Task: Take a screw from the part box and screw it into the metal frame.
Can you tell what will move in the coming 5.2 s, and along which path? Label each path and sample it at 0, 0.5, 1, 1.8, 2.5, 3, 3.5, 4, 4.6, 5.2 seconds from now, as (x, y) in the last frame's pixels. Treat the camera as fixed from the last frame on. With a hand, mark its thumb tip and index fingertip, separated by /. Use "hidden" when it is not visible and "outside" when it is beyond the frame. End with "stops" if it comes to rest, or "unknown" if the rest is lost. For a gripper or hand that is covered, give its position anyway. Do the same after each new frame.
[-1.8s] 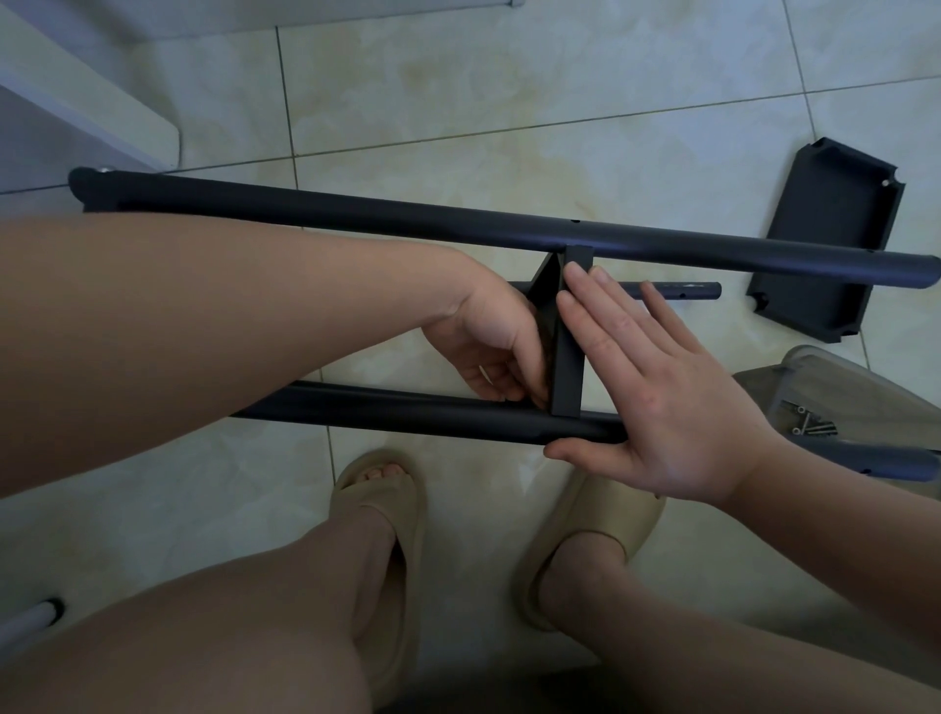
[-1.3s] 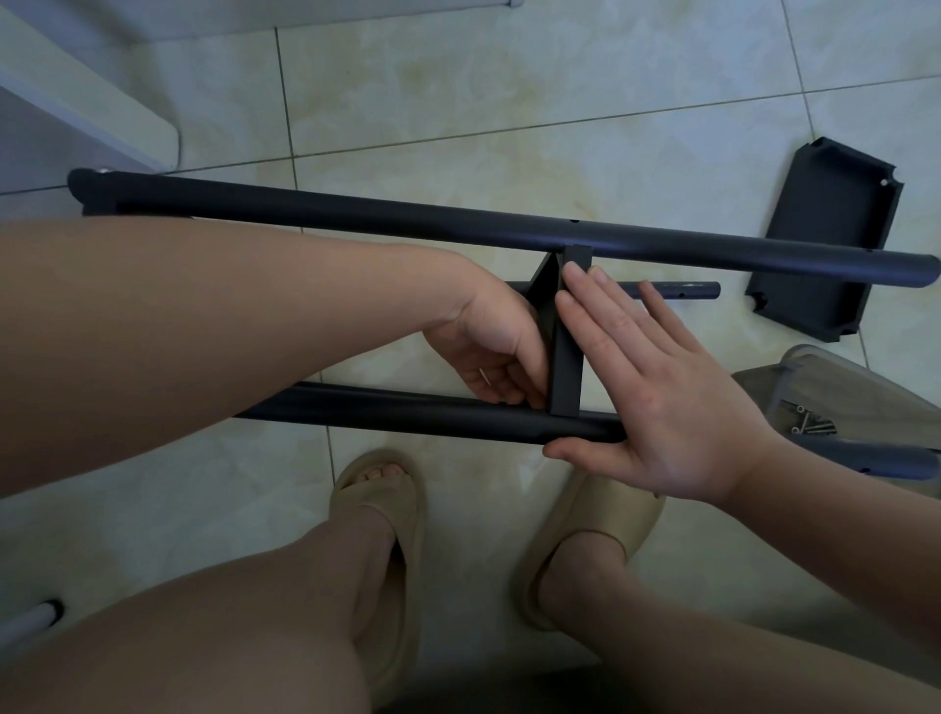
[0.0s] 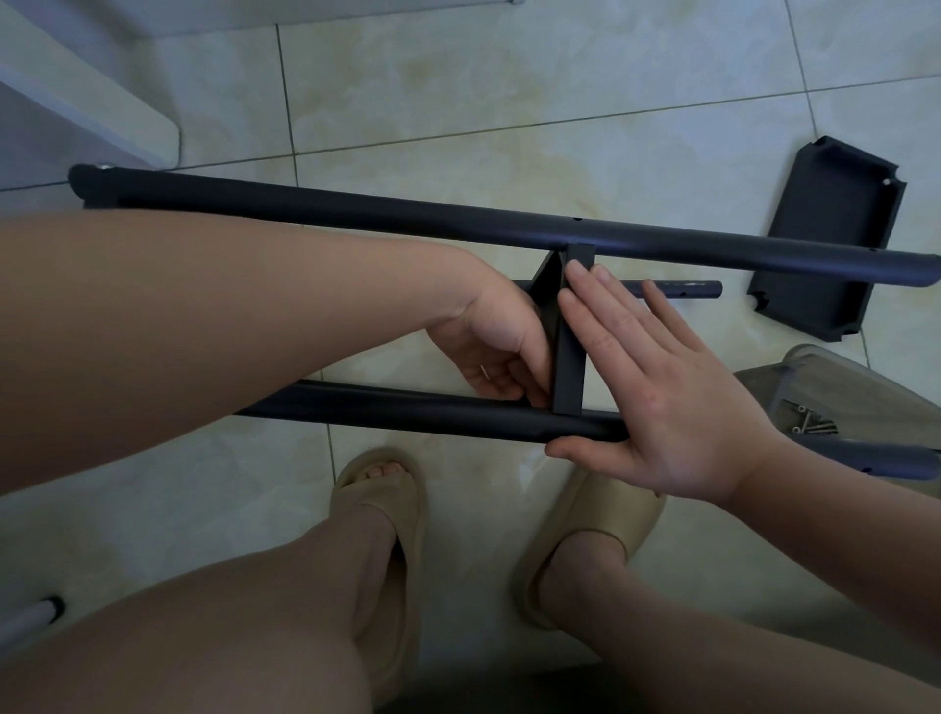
black metal rack frame: (563, 328) (562, 329) (562, 329) (563, 328) (562, 328) (562, 328) (562, 328) (557, 322) (491, 221) (515, 230)
left hand: (543, 396)/(552, 402) (539, 395)/(552, 400) (541, 398)/(551, 398) (542, 395)/(550, 400) (544, 394)/(548, 402) (539, 395)/(551, 398) (542, 396)/(550, 397) (538, 364)/(547, 379) (459, 289)/(461, 250) (411, 236)/(418, 227)
right hand: (542, 432)/(571, 291) (543, 434)/(571, 290) (543, 435)/(571, 291) (545, 433)/(570, 291) (543, 434)/(571, 290) (544, 434)/(572, 290) (544, 433)/(571, 290) (544, 424)/(564, 280) (506, 267)/(494, 125) (600, 285)/(603, 158)

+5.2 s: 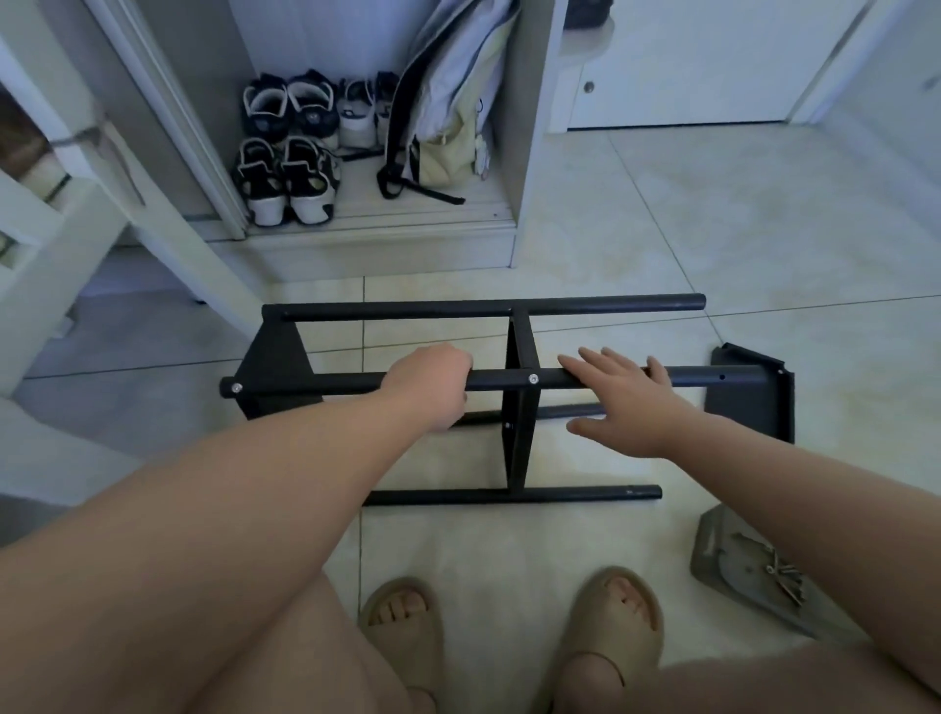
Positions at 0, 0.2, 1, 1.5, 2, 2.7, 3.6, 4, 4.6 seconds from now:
black metal rack frame: (515, 386) (524, 394) (509, 389) (506, 387) (503, 366) (499, 363) (496, 361) (495, 358) (495, 349)
left hand: (456, 387)/(460, 384) (467, 372)/(477, 358) (447, 286)/(455, 284) (462, 303)/(461, 285) (527, 399)/(515, 415) (524, 400)/(519, 410) (513, 396)/(501, 412) (514, 403)/(503, 416) (634, 437)/(612, 407)
right hand: (565, 416)/(560, 351) (566, 391)/(568, 326) (514, 301)/(518, 267) (519, 318)/(521, 288) (552, 446)/(546, 413) (560, 442)/(555, 432) (568, 416)/(561, 409) (567, 422)/(558, 412) (715, 478)/(717, 415)

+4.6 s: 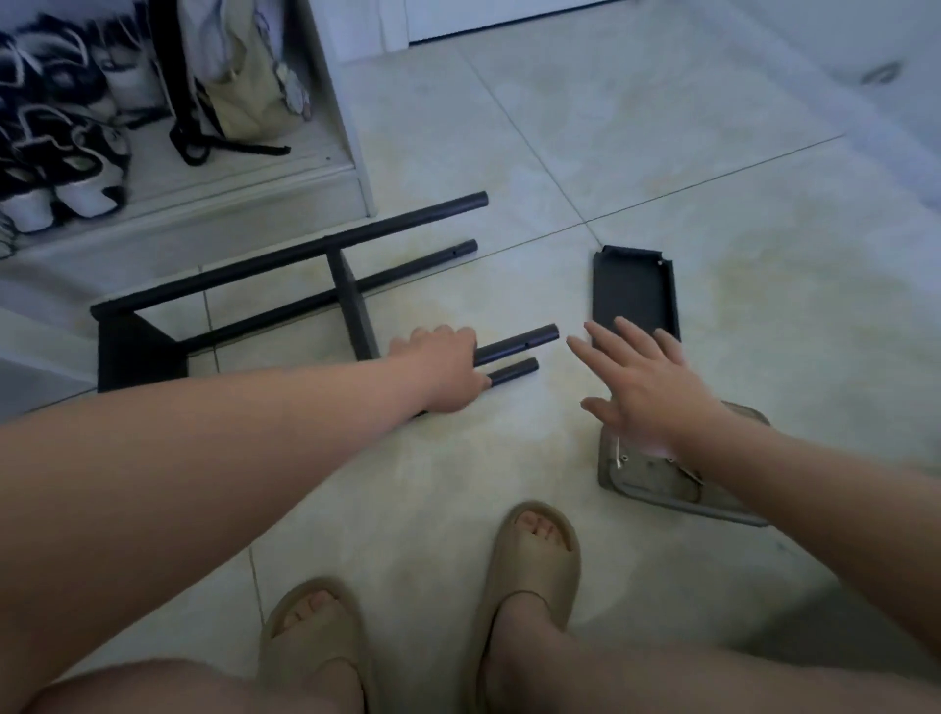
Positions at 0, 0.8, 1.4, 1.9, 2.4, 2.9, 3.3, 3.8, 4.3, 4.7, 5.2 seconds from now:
small silver screw: hidden hidden hidden (678, 442) (573, 358) (403, 366) (385, 378) (379, 397) stops
left hand: (490, 376)/(468, 347) (621, 452)/(616, 446) (618, 453)/(612, 461) (621, 443)/(608, 452) (464, 418)/(450, 417) (306, 392)/(314, 394) (346, 352)/(353, 373) (373, 362)/(368, 388) stops
right hand: (579, 396)/(571, 328) (685, 463)/(674, 439) (695, 455)/(683, 447) (682, 446)/(679, 445) (586, 354)/(572, 359) (419, 360)/(407, 361) (403, 377)/(388, 376) (398, 404)/(385, 398) (387, 411)/(377, 407) (383, 403)/(372, 398) (385, 402)/(377, 400)

